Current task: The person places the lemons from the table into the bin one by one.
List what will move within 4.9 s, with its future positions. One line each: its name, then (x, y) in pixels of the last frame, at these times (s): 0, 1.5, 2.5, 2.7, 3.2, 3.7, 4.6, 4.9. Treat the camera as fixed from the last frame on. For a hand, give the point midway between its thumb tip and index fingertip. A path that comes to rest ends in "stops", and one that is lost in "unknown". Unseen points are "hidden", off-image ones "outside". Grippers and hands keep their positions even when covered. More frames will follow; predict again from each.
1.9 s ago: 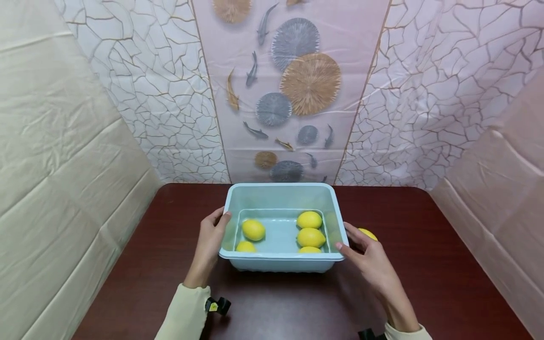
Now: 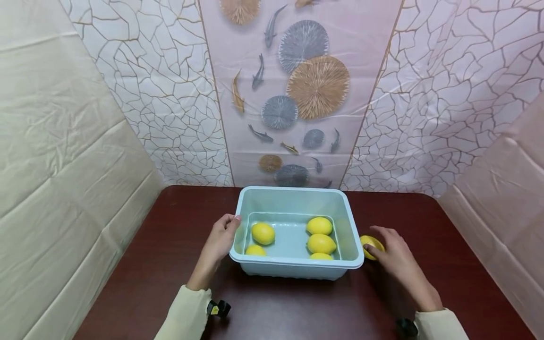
yellow lemon: (371, 247) (376, 246) (387, 236) (386, 233) (370, 228) (348, 229) (314, 233) (309, 235)
right hand: (371, 236) (374, 242) (381, 231) (380, 227) (365, 224) (343, 227) (314, 233) (310, 236)

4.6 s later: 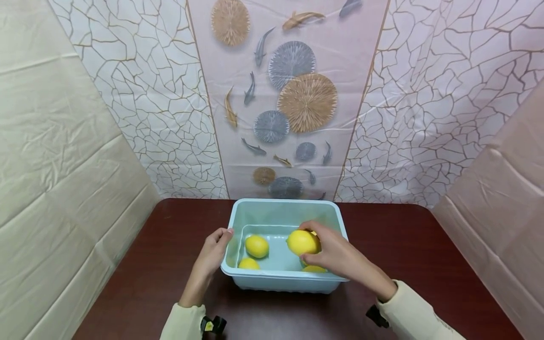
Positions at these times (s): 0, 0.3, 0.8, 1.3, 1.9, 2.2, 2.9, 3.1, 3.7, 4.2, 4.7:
yellow lemon: (303, 243) (299, 246) (292, 255) (287, 260) (283, 265) stops
right hand: (305, 243) (301, 246) (296, 254) (289, 259) (286, 265) (291, 266) (292, 265) (293, 267) (285, 256) (314, 233) (338, 231)

